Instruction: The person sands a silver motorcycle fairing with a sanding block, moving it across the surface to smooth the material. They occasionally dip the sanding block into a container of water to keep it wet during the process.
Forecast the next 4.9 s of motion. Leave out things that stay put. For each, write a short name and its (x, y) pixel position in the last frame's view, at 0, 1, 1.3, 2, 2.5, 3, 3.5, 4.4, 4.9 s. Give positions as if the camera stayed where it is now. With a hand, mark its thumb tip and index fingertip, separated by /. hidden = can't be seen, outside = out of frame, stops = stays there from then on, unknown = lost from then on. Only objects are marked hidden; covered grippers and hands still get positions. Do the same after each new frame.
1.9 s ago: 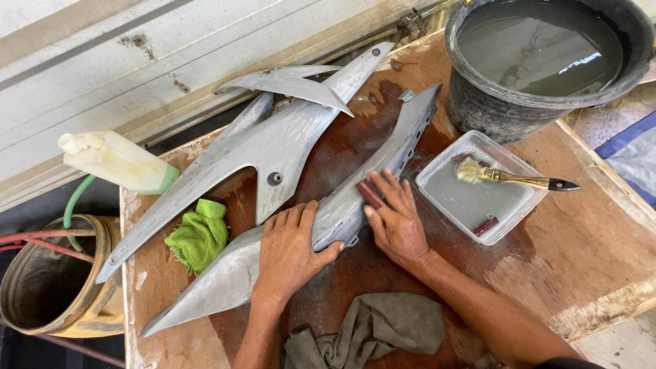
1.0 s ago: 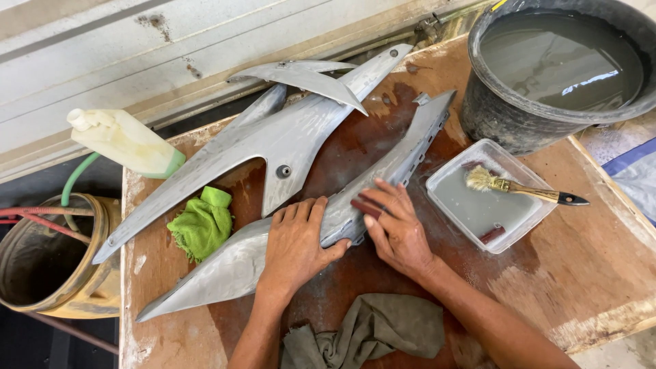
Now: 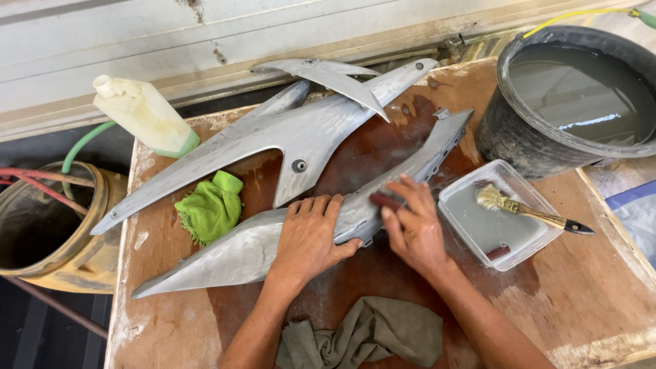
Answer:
dark red sanding block: (385, 202) (388, 185) (399, 176) (397, 181) (386, 188) (402, 175) (397, 179) (372, 208) (381, 205)
right hand: (383, 208)/(384, 217) (385, 194)/(391, 209) (401, 183)/(405, 201) (396, 188)/(401, 206) (387, 195)/(395, 212) (401, 183)/(406, 201) (394, 187)/(398, 203) (368, 217)/(371, 230) (378, 212)/(381, 225)

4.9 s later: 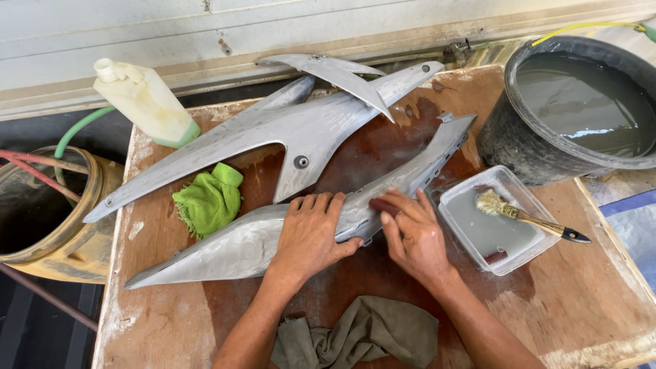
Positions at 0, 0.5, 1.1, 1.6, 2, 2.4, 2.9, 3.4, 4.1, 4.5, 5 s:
long silver motorcycle fairing with edge tabs: (271, 237) (271, 237) (272, 237) (273, 237) (274, 238) (273, 237) (242, 258) (257, 255) (252, 258) stops
dark red sanding block: (384, 207) (392, 198) (364, 215) (365, 208) (379, 194) (374, 201) (402, 190) (386, 208) (382, 208) (374, 211) (357, 225)
left hand: (355, 241)/(341, 196) (356, 241)/(341, 196) (357, 242)/(341, 196) (359, 242)/(342, 196) (359, 242)/(342, 196) (358, 240)/(341, 195) (329, 268)/(317, 217) (348, 255)/(342, 208) (346, 261)/(336, 208) stops
right hand: (381, 214)/(383, 227) (388, 205)/(395, 225) (358, 224)/(360, 234) (362, 217)/(365, 228) (373, 204)/(378, 218) (371, 209)/(371, 219) (401, 195)/(396, 210) (384, 220)/(378, 219) (379, 216)/(379, 222) (370, 219)/(371, 223) (351, 234)/(357, 243)

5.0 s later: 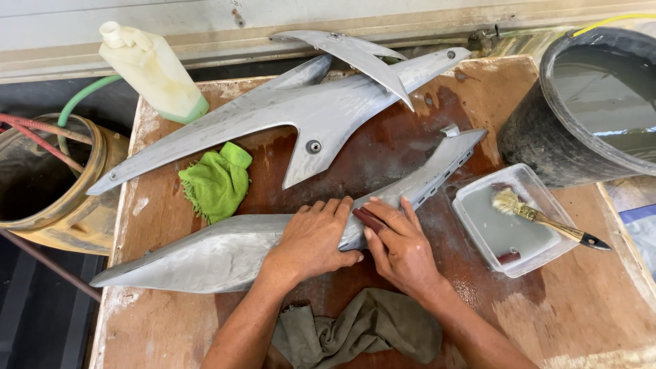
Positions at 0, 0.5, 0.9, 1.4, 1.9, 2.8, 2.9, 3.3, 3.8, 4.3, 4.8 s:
dark red sanding block: (369, 219) (379, 211) (406, 194) (387, 210) (404, 192) (418, 196) (424, 191) (421, 187) (431, 180) (415, 193) (382, 218)
left hand: (351, 257)/(345, 199) (352, 257)/(345, 200) (353, 258)/(344, 200) (353, 258)/(352, 196) (353, 257)/(359, 199) (355, 257)/(359, 199) (355, 257)/(359, 199) (355, 257)/(358, 199) (355, 256)/(359, 200) (353, 256)/(354, 201) (353, 257)/(351, 200)
right hand: (363, 229)/(368, 238) (375, 219)/(373, 219) (402, 202)/(401, 210) (384, 218)/(385, 229) (399, 200)/(398, 209) (412, 202)/(413, 219) (419, 196)/(419, 213) (416, 194)/(417, 205) (424, 187)/(424, 198) (410, 201)/(407, 205) (378, 227)/(376, 228)

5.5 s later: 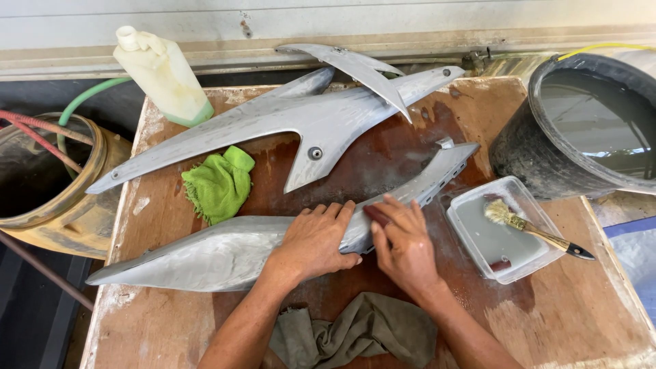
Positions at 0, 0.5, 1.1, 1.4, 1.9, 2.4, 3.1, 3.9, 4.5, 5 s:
long silver motorcycle fairing with edge tabs: (257, 249) (257, 249) (224, 254) (225, 250) (225, 250) (226, 250) (223, 250) (224, 249) (226, 250) (212, 252)
dark red sanding block: (376, 215) (380, 207) (402, 201) (361, 226) (349, 234) (336, 252) (356, 246) (365, 237) (373, 225) (340, 247)
left hand: (351, 258)/(348, 203) (351, 258)/(348, 202) (329, 272)/(319, 210) (328, 272)/(315, 219) (328, 275)/(317, 212) (320, 271)/(315, 219) (317, 276)/(320, 217) (317, 277)/(321, 208) (336, 251)/(321, 217) (311, 264)/(315, 211)
right hand: (375, 221)/(375, 229) (377, 215)/(381, 229) (396, 208)/(400, 223) (359, 237)/(354, 234) (349, 244)/(344, 250) (337, 263)/(330, 248) (352, 259)/(348, 242) (361, 246)/(357, 236) (368, 238)/(362, 222) (337, 261)/(330, 245)

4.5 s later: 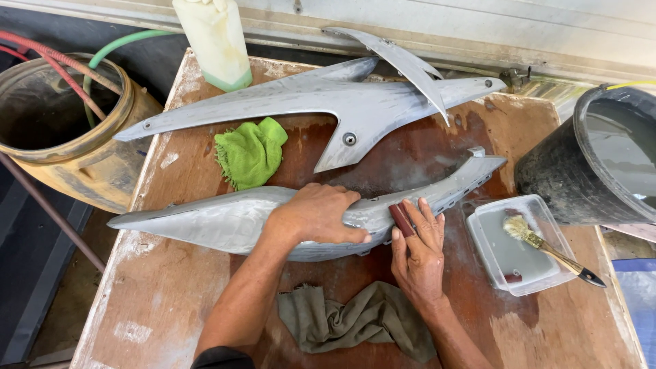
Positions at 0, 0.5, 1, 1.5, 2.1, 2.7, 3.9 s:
long silver motorcycle fairing with edge tabs: (253, 221) (242, 221) (251, 222) (254, 225) (273, 224) (284, 223) (291, 221)
dark red sanding block: (402, 220) (365, 237) (372, 227) (374, 222) (406, 214) (431, 197) (417, 209)
left hand: (362, 240)/(348, 206) (338, 247)/(345, 198) (355, 256)/(360, 199) (355, 259)/(364, 198) (371, 252)/(382, 197) (384, 239)/(383, 196) (382, 242)/(388, 195)
right hand: (395, 232)/(391, 216) (360, 250)/(356, 233) (363, 236)/(359, 233) (370, 232)/(366, 228) (402, 223)/(396, 225) (427, 205)/(425, 219) (416, 219)/(412, 227)

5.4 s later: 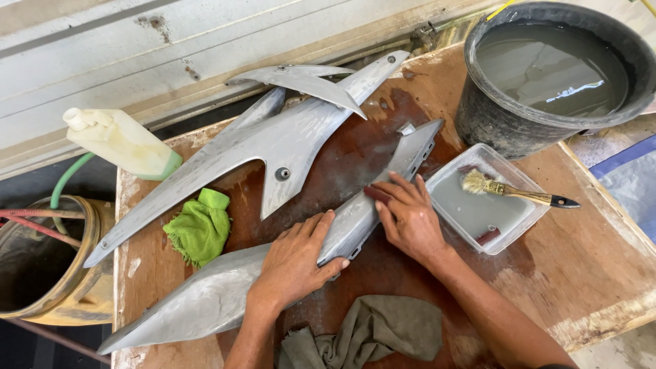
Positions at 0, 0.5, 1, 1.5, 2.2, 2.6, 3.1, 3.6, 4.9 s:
dark red sanding block: (378, 194) (370, 205) (354, 221) (358, 213) (343, 229) (340, 229) (349, 226) (370, 204) (376, 191)
right hand: (380, 206)/(372, 195) (369, 217)/(360, 205) (352, 231)/(358, 242) (355, 223)/(365, 235) (340, 238)/(346, 247) (338, 239)/(339, 243) (347, 235)/(351, 244) (367, 214)/(373, 224) (376, 202)/(371, 196)

